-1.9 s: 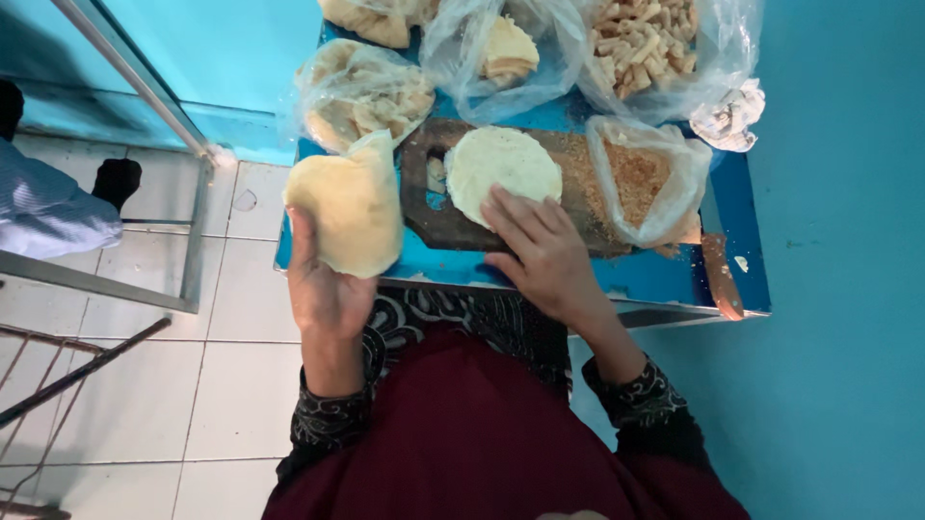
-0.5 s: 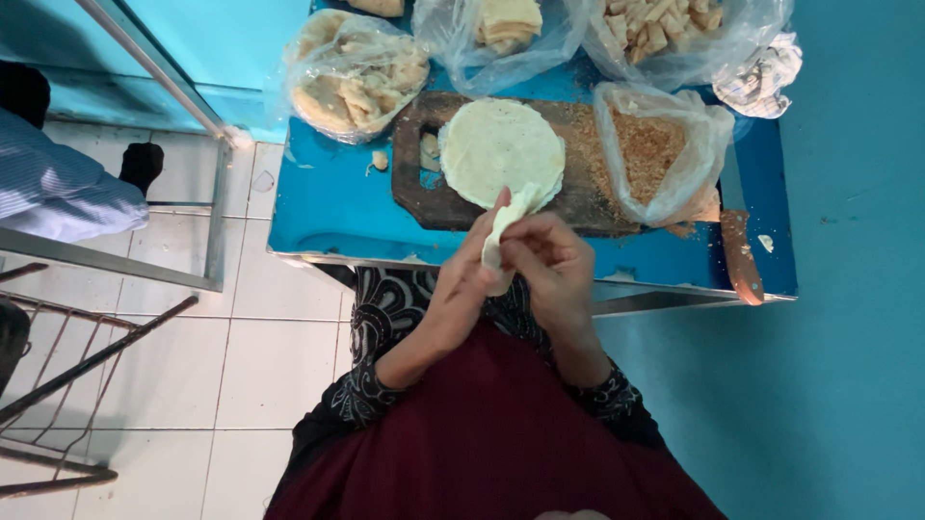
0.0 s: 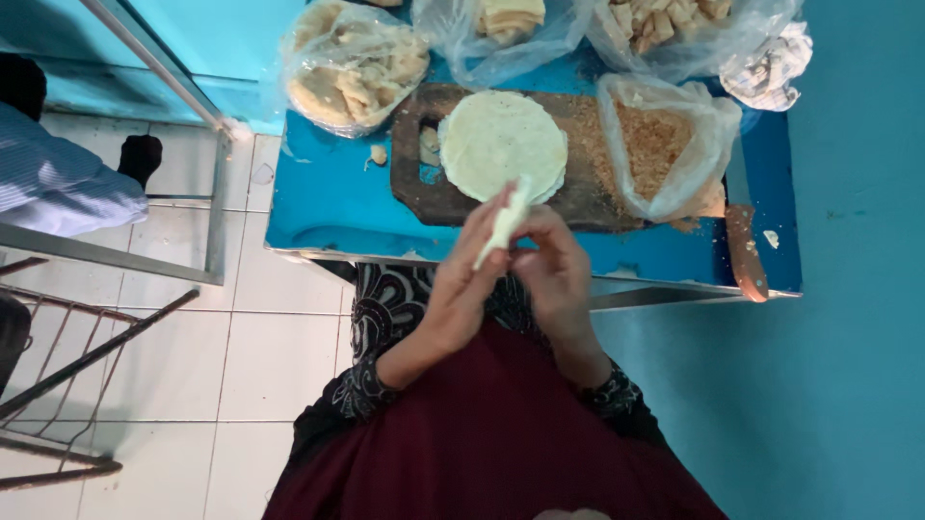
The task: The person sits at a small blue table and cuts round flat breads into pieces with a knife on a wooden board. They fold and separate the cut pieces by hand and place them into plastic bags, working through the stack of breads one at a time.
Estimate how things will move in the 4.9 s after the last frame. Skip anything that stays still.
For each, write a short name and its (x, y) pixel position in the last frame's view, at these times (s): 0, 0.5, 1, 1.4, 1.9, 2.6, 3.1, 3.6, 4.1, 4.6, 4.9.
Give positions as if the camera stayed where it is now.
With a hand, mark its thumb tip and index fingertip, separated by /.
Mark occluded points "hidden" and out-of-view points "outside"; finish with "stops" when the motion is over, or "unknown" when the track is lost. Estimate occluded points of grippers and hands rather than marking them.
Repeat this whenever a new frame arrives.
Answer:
thin round flatbread (bunch peeled down to one sheet): (504, 224) (523, 235) (505, 232) (523, 240) (489, 241) (478, 243) (276, 210) (302, 209) (374, 200) (453, 213) (478, 226)
thin round flatbread sheet: hidden hidden hidden hidden hidden hidden (672, 181) (489, 139) (498, 147) stops
left hand: (495, 253)/(498, 191) (504, 269)/(504, 194) (452, 221)/(468, 217) (507, 269)/(505, 239) (454, 226)/(461, 208) (446, 226)/(447, 233) (220, 213)/(235, 193) (251, 202)/(265, 192) (339, 220)/(355, 188) (400, 242)/(459, 210) (455, 254)/(459, 206)
right hand: (532, 243)/(518, 229) (541, 242)/(546, 236) (549, 236)/(539, 225) (525, 229)/(533, 214) (540, 225)/(529, 197) (522, 231)/(524, 213) (711, 173)/(704, 143) (515, 186)/(491, 164) (521, 204)/(502, 170) (472, 251)/(479, 233) (502, 232)/(499, 219)

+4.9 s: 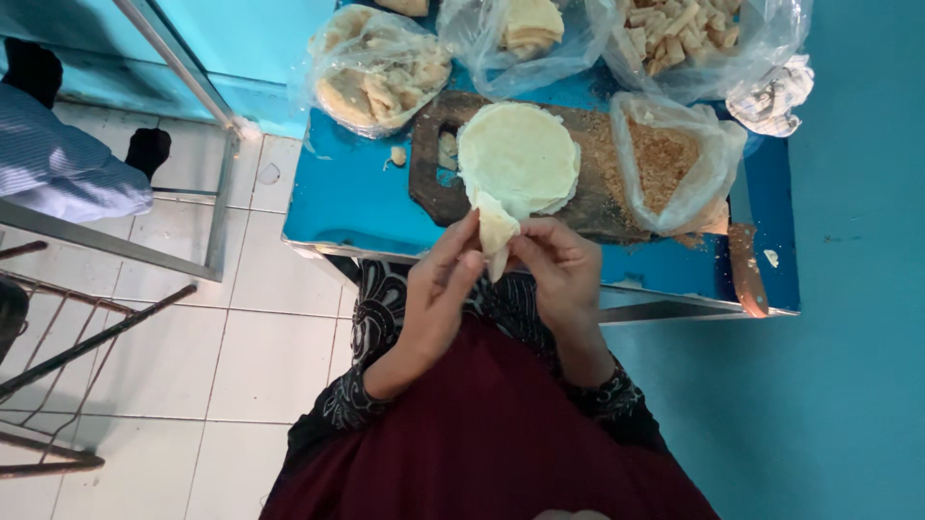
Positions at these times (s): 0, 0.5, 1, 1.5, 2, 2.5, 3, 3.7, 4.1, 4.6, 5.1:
thin round flatbread (bunch peeled down to one sheet): (494, 231) (502, 251) (504, 257) (503, 263) (521, 268) (523, 261) (475, 256) (320, 219) (331, 221) (481, 254) (560, 245)
thin round flatbread sheet: hidden hidden hidden hidden hidden hidden (563, 259) (552, 108) (513, 146) (522, 154) (522, 154)
left hand: (473, 256)/(477, 210) (464, 236)/(484, 227) (455, 231)/(475, 227) (473, 241)/(467, 228) (502, 267)/(499, 237) (489, 273)/(482, 250) (442, 237)/(436, 229) (277, 213)/(279, 212) (293, 207)/(292, 198) (455, 249)/(446, 228) (469, 246)/(472, 210)
right hand: (517, 238)/(514, 225) (544, 240)/(548, 224) (548, 239)/(553, 226) (557, 249)/(554, 234) (556, 245)/(554, 247) (575, 245)/(552, 236) (620, 234)/(587, 216) (557, 152)/(545, 137) (515, 205)/(505, 170) (519, 272)/(515, 213) (577, 232)/(574, 205)

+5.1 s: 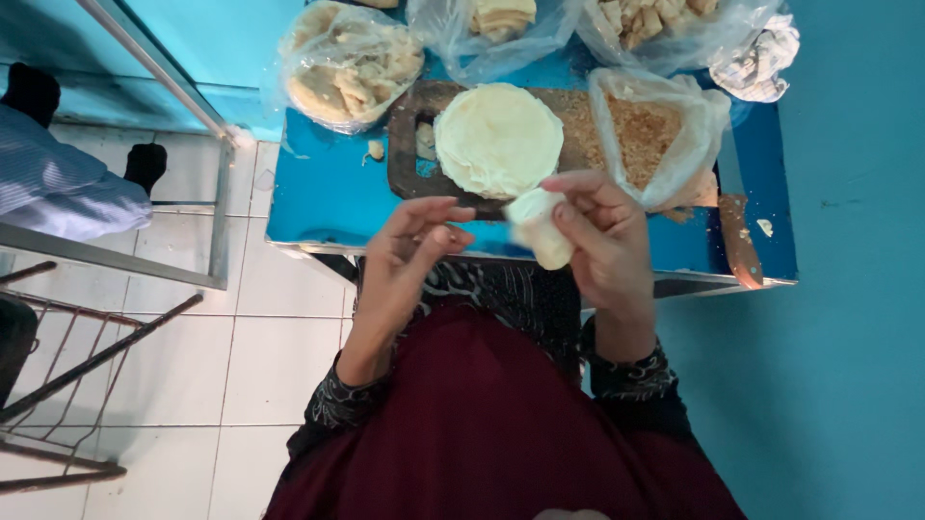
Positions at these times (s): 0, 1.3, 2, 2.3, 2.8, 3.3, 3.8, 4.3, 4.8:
thin round flatbread (bunch peeled down to one sheet): (541, 225) (478, 234) (476, 234) (483, 237) (485, 245) (474, 238) (491, 235) (508, 277) (465, 237)
left hand: (448, 233)/(450, 196) (468, 249)/(489, 234) (464, 257)/(474, 230) (479, 267)/(486, 242) (468, 260)/(477, 237) (454, 249)/(467, 229) (456, 271)/(466, 265) (456, 257)/(499, 235) (457, 245)/(449, 230)
right hand: (556, 212)/(551, 185) (502, 226)/(519, 214) (504, 255)/(542, 228) (499, 240)/(531, 231) (519, 235)/(564, 206) (512, 240)/(559, 202) (536, 221)/(552, 216) (524, 248)/(541, 244) (529, 226)/(531, 199)

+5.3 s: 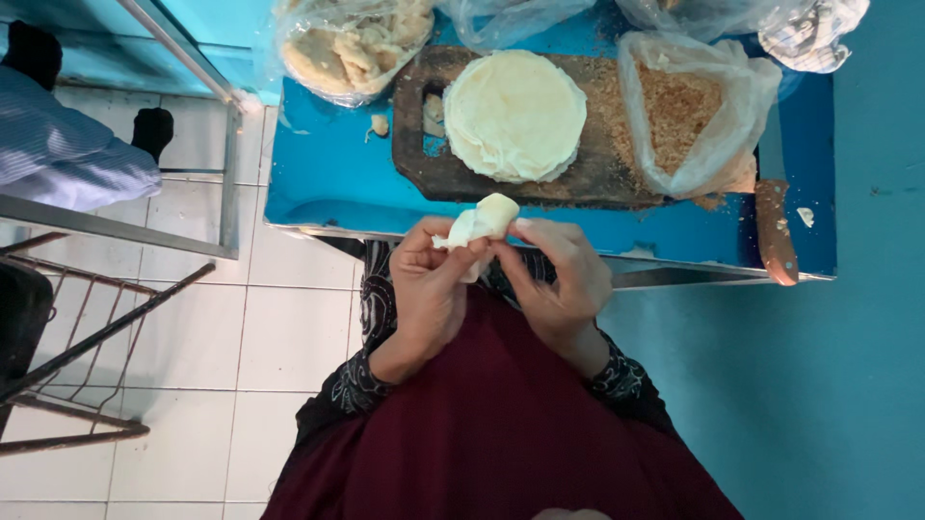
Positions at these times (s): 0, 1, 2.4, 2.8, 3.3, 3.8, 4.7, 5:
thin round flatbread (bunch peeled down to one sheet): (481, 228) (483, 235) (493, 248) (490, 243) (493, 249) (495, 239) (500, 247) (498, 254)
left hand: (473, 242)/(465, 229) (477, 238)/(457, 208) (490, 255)/(454, 183) (494, 250)/(450, 184) (499, 257)/(461, 191) (512, 257)/(472, 183) (485, 245)/(488, 238) (471, 225)/(477, 219)
right hand: (494, 239)/(523, 227) (540, 219)/(571, 202) (524, 231)/(523, 229) (517, 244)/(523, 233) (524, 249)/(526, 237) (527, 235)/(538, 229) (531, 222)/(535, 206) (545, 196)/(539, 175)

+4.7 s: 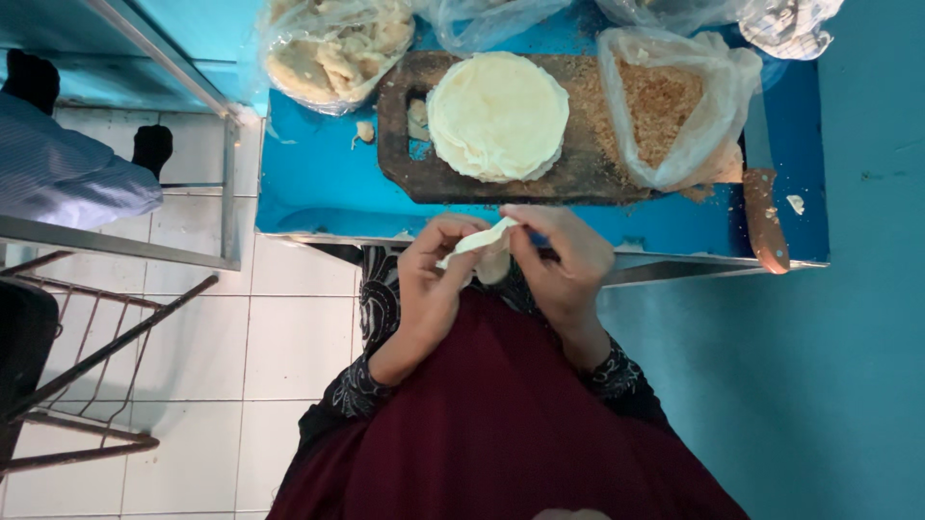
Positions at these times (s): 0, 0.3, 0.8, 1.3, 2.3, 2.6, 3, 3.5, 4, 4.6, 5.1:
thin round flatbread (bunch peeled down to one sheet): (487, 247) (486, 254) (472, 237) (480, 236) (481, 235) (484, 236) (486, 238) (467, 226) (464, 232) (473, 237) (480, 237)
left hand: (474, 245)/(476, 239) (458, 227)/(464, 220) (453, 220)/(453, 214) (453, 206)/(458, 200) (480, 249)/(460, 229) (467, 237)/(460, 213) (475, 233)/(464, 216) (488, 243)/(453, 212) (492, 252)/(450, 226) (498, 259)/(462, 234) (500, 266)/(458, 225)
right hand: (516, 221)/(518, 205) (530, 194)/(524, 174) (496, 242)/(489, 233) (524, 221)/(530, 215) (520, 215)/(525, 208) (533, 208)/(538, 195) (548, 195)/(544, 183) (501, 252)/(521, 221) (518, 229)/(538, 227) (517, 243)/(553, 231) (530, 237)/(546, 229)

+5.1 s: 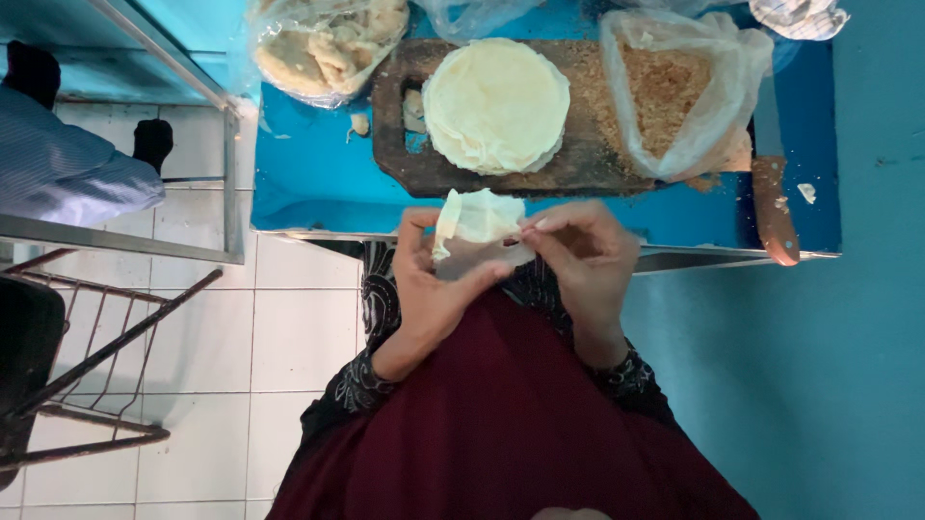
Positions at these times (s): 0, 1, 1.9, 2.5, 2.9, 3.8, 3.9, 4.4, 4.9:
thin round flatbread (bunch peeled down to one sheet): (480, 231) (470, 226) (449, 217) (456, 221) (454, 209) (489, 77) (496, 9) (497, 100) (495, 87)
left hand: (501, 261)/(457, 220) (485, 237)/(450, 212) (474, 225)/(428, 195) (475, 230)/(429, 198) (462, 224)/(443, 174) (481, 7)/(442, 41) outside (476, 154)/(499, 116) (475, 199)/(503, 129)
right hand: (531, 231)/(547, 222) (521, 227)/(562, 190) (490, 243)/(525, 214) (502, 226)/(526, 187) (524, 229)/(538, 166) (535, 38)/(541, 39) outside (544, 151)/(537, 138) (602, 114)/(565, 81)

